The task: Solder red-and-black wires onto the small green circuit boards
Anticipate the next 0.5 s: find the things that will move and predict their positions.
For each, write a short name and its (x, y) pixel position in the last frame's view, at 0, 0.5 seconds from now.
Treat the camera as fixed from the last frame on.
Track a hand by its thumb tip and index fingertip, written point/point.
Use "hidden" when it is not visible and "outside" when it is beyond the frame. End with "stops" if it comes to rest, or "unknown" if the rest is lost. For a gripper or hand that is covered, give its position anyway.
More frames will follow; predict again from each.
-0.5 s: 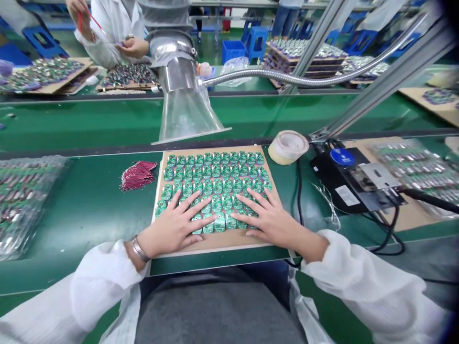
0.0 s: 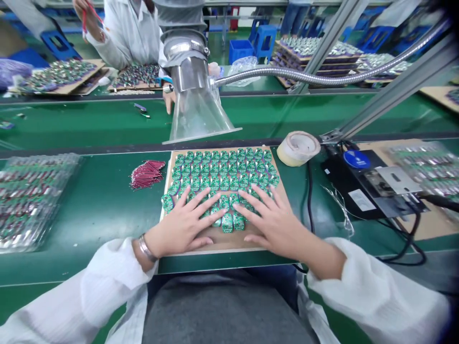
group of small green circuit boards: (226, 206) (214, 207)
left hand: (214, 238)/(228, 210) (190, 233)/(198, 203)
right hand: (242, 234)/(232, 205) (230, 235)/(219, 211)

